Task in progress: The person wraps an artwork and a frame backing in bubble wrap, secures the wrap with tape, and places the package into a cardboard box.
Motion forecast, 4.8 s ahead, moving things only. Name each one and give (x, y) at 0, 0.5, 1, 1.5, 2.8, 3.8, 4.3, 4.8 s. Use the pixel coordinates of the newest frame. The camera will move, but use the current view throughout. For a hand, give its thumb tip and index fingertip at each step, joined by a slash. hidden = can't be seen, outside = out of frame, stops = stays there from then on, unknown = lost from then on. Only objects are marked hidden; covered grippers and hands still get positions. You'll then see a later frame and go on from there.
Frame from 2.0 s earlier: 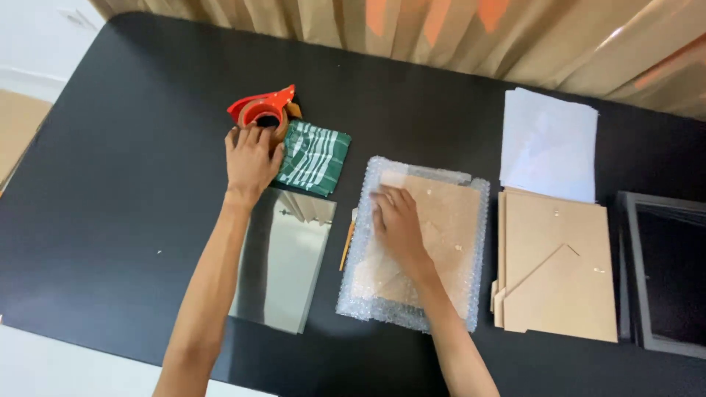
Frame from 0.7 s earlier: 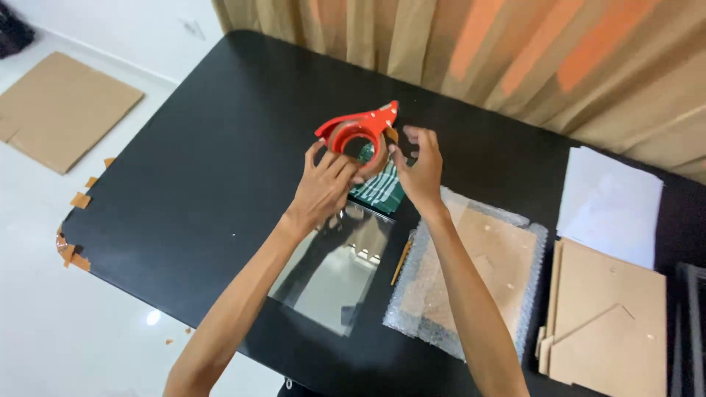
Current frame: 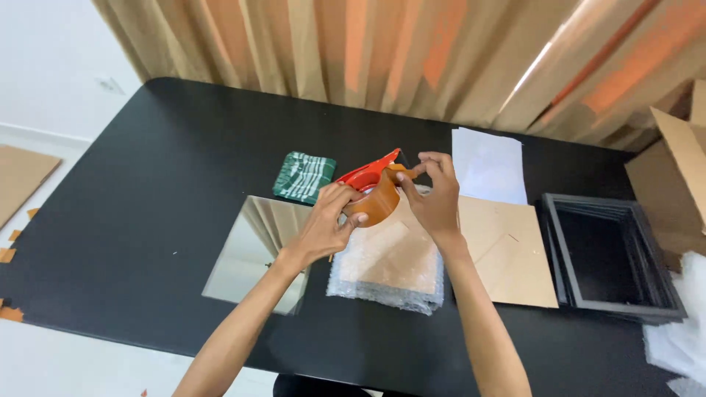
red tape dispenser with brown tape roll: (370, 195) (394, 203) (381, 203) (375, 206) (360, 215) (344, 236) (323, 217) (340, 213)
left hand: (368, 216)/(366, 204) (392, 215)/(388, 210) (383, 220)/(380, 215) (382, 215)/(367, 218) (361, 220)/(348, 230) (329, 230)/(317, 249) (291, 197)/(287, 210) (316, 186)/(318, 201)
right hand: (400, 175)/(413, 176) (415, 191)/(424, 192) (411, 193)/(415, 206) (413, 190)/(409, 203) (427, 195)/(428, 210) (393, 226)/(387, 221) (396, 223)/(394, 225) (402, 216)/(399, 209)

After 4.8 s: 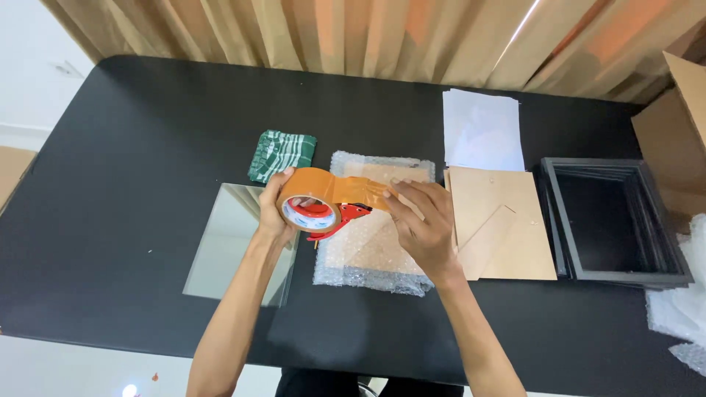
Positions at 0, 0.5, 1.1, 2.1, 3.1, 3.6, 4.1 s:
red tape dispenser with brown tape roll: (314, 204) (321, 211) (332, 215) (301, 162) (340, 120) (335, 126) (335, 126)
small piece of brown tape: hidden hidden hidden (410, 211) (402, 189) (405, 189) (397, 198)
left hand: (289, 172)/(293, 189) (303, 205)/(307, 182) (314, 201)/(316, 209) (306, 156)/(286, 152) (353, 115)/(327, 115) (377, 167)/(387, 203) (388, 182)/(395, 209)
right hand: (385, 202)/(382, 195) (388, 197)/(384, 198) (386, 187)/(382, 190) (414, 205)/(415, 212) (407, 181)/(406, 195) (406, 177)/(406, 187) (388, 190)/(395, 188)

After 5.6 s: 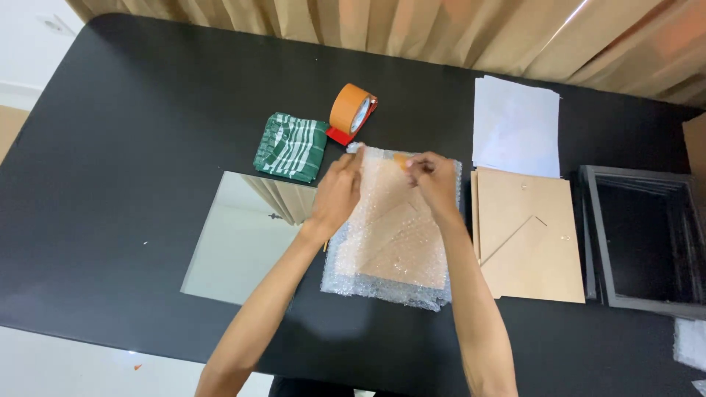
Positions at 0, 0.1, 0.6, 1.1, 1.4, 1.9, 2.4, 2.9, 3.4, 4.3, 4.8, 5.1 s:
small piece of brown tape: (400, 161) (402, 160) (391, 168) (390, 157) (384, 161) (356, 163) (392, 156) (395, 153) (392, 165) stops
left hand: (358, 178)/(369, 153) (355, 184)/(367, 162) (384, 204)/(381, 179) (372, 195)/(366, 171) (335, 186)/(333, 182) (326, 178)/(324, 184) (370, 192)/(369, 187) (378, 194)/(380, 177) (372, 183)/(379, 168) stops
right hand: (404, 165)/(404, 164) (407, 164)/(408, 162) (396, 169)/(396, 167) (394, 164)/(396, 159) (390, 166)/(388, 161) (361, 170)/(357, 163) (404, 165)/(398, 169) (401, 155)/(400, 153) (397, 164)/(395, 163) (394, 163)/(394, 165) (415, 164)/(424, 153) (396, 174)/(386, 168)

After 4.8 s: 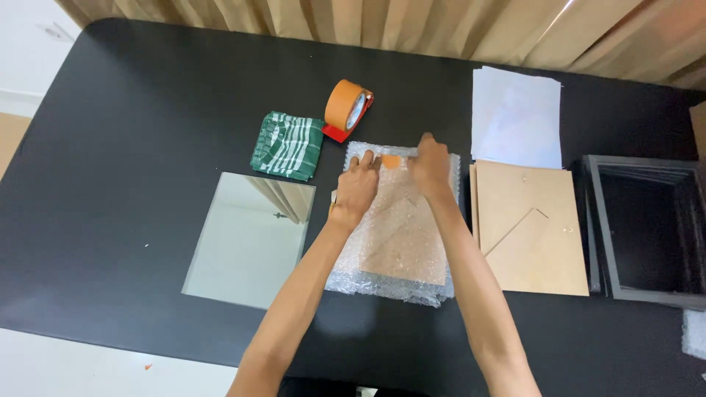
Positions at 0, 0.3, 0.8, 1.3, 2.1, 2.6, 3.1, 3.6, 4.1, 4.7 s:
red tape dispenser with brown tape roll: (346, 108) (346, 108) (346, 108) (346, 108) (357, 104) (394, 106) (422, 138) (411, 162) (403, 183) (409, 180)
left hand: (371, 174)/(378, 159) (371, 175)/(379, 159) (372, 177)/(380, 154) (370, 166)/(374, 152) (355, 127)/(348, 120) (387, 147)/(391, 148) (408, 194)/(402, 186) (377, 120)/(370, 93) (370, 139)/(372, 130) (373, 127)/(376, 124)
right hand: (413, 157)/(422, 146) (393, 167)/(383, 161) (391, 180)/(386, 161) (402, 176)/(399, 163) (373, 150)/(375, 139) (377, 146)/(414, 113) (396, 181)/(411, 157) (392, 194)/(408, 170) (391, 209)/(402, 183) (394, 214)/(414, 181)

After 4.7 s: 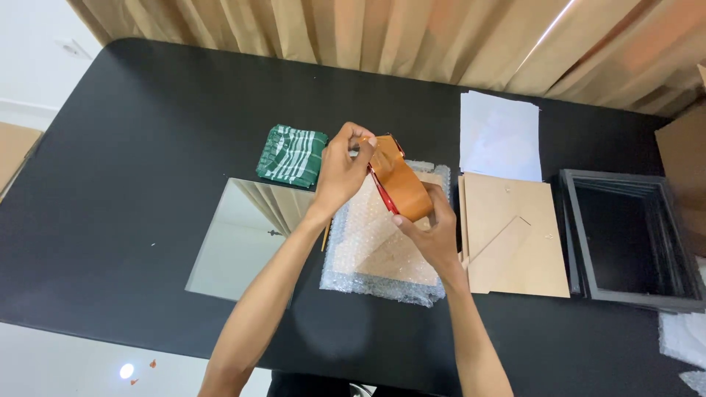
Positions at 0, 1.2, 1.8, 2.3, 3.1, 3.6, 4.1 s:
red tape dispenser with brown tape roll: (402, 187) (401, 200) (387, 200) (400, 192) (397, 181) (386, 183) (395, 183)
left hand: (371, 140)/(373, 138) (364, 158)/(361, 159) (354, 150)/(352, 154) (346, 159)/(348, 164) (345, 173)/(347, 175) (350, 189)/(348, 189) (349, 187)/(337, 179)
right hand: (388, 217)/(406, 189) (392, 221)/(415, 205) (373, 233)/(404, 205) (404, 211)/(428, 195) (394, 207)/(416, 165) (392, 204)/(398, 169) (399, 205)/(412, 170)

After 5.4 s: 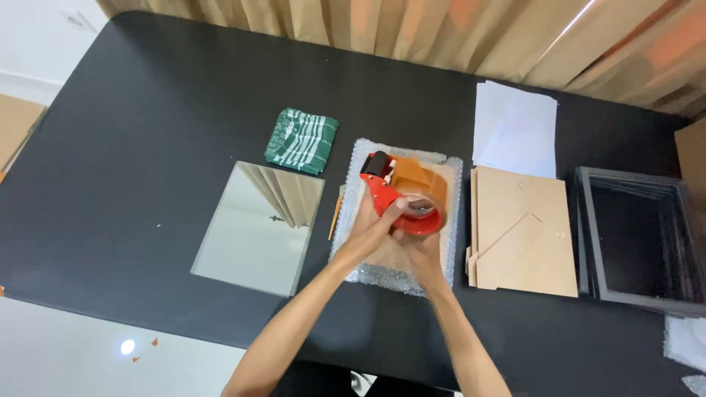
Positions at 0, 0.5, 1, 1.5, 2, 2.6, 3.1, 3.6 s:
red tape dispenser with brown tape roll: (410, 200) (394, 227) (393, 238) (400, 250) (401, 250) (393, 261) (393, 267) (399, 268)
left hand: (404, 209)/(388, 176) (392, 230)/(390, 184) (395, 235)/(398, 224) (396, 244)/(397, 236) (398, 258)/(398, 232) (394, 262)/(400, 238) (395, 274)/(401, 259) (400, 278)/(404, 249)
right hand: (399, 223)/(418, 193) (428, 212)/(424, 190) (425, 202)/(417, 204) (436, 187)/(431, 186) (441, 183)/(434, 185) (419, 207)/(416, 178) (420, 207)/(420, 209) (433, 196)/(432, 204)

